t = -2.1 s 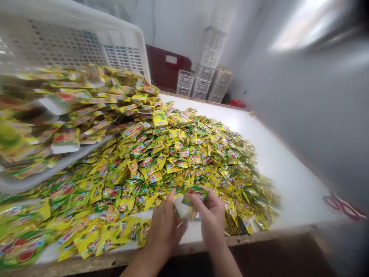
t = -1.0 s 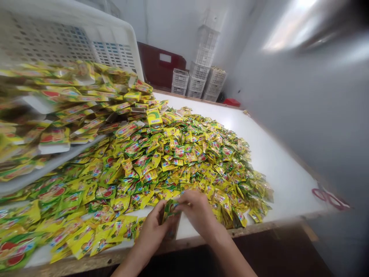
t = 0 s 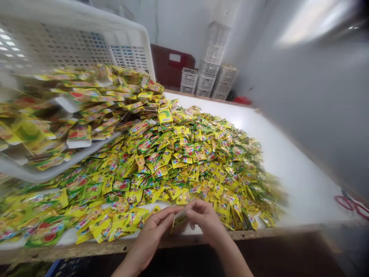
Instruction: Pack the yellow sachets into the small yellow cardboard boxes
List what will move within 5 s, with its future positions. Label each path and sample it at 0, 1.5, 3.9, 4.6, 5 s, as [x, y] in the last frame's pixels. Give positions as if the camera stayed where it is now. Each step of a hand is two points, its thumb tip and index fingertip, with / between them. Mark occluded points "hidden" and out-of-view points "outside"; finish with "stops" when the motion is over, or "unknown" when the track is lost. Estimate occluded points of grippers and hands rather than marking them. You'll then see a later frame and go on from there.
small yellow cardboard box: hidden hidden [142, 132] [172, 212] [175, 216]
left hand: [173, 214]/[180, 206] [180, 216]/[186, 207] [144, 139]/[139, 129] [180, 213]/[175, 202] [183, 218]/[180, 202]
right hand: [188, 213]/[188, 213] [191, 171]/[189, 169] unknown

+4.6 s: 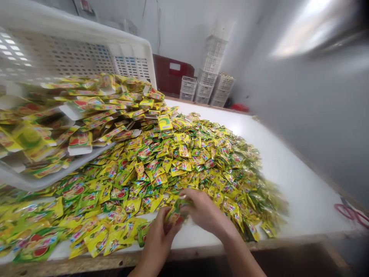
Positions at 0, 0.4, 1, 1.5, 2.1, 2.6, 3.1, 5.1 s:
small yellow cardboard box: [172, 222] [175, 226] [173, 233] [171, 230] [170, 231] [121, 232] hidden hidden
left hand: [180, 223]/[175, 211] [183, 228]/[181, 211] [170, 222]/[176, 215] [171, 206]/[174, 203] [171, 216]/[174, 214] [118, 225]/[123, 215] outside [133, 211]/[141, 194]
right hand: [185, 208]/[182, 206] [177, 221]/[175, 221] [186, 223]/[182, 221] [177, 206]/[174, 205] [175, 217]/[178, 214] [187, 211]/[183, 210] [124, 241]/[110, 229] [165, 218]/[170, 213]

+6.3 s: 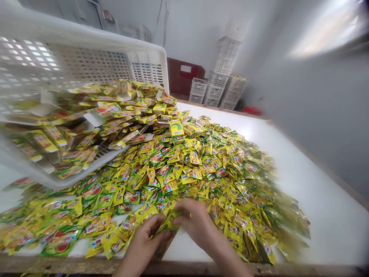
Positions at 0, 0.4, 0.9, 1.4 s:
small yellow cardboard box: [163, 239] [159, 241] [155, 244] [155, 242]
left hand: [171, 232]/[171, 224] [163, 234]/[163, 225] [154, 235]/[159, 226] [155, 224]/[157, 219]
right hand: [176, 222]/[173, 213] [159, 229]/[158, 231] [159, 234]/[164, 229] [158, 224]/[160, 223]

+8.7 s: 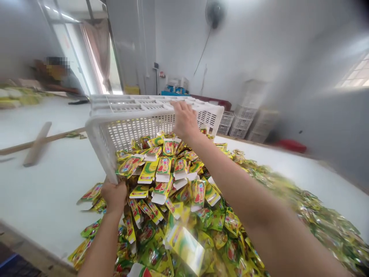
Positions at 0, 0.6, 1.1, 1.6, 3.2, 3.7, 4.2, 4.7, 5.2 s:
white plastic crate: [151, 131] [162, 131] stops
small yellow cardboard box: [186, 247] [186, 247] [213, 265] outside outside outside outside outside outside
bunch of yellow sachets: hidden hidden hidden [222, 272] hidden [247, 275] outside outside outside
left hand: [124, 180]/[120, 175] [166, 264]/[159, 254] [195, 242]/[194, 233] [218, 273]/[211, 261] outside/[215, 259] outside/[222, 256] outside outside outside
right hand: [180, 122]/[171, 108] outside [220, 276]/[218, 253] outside/[222, 262] unknown

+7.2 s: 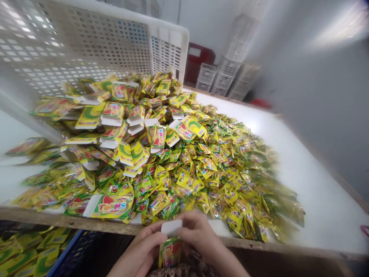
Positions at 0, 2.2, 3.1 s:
small yellow cardboard box: [110, 206] [104, 208] [151, 230]
bunch of yellow sachets: hidden [167, 204] [182, 191]
left hand: [168, 229]/[174, 218] [95, 211]/[91, 204] [154, 220]/[148, 206]
right hand: [174, 230]/[173, 227] [166, 204]/[169, 202] [181, 198]/[186, 194]

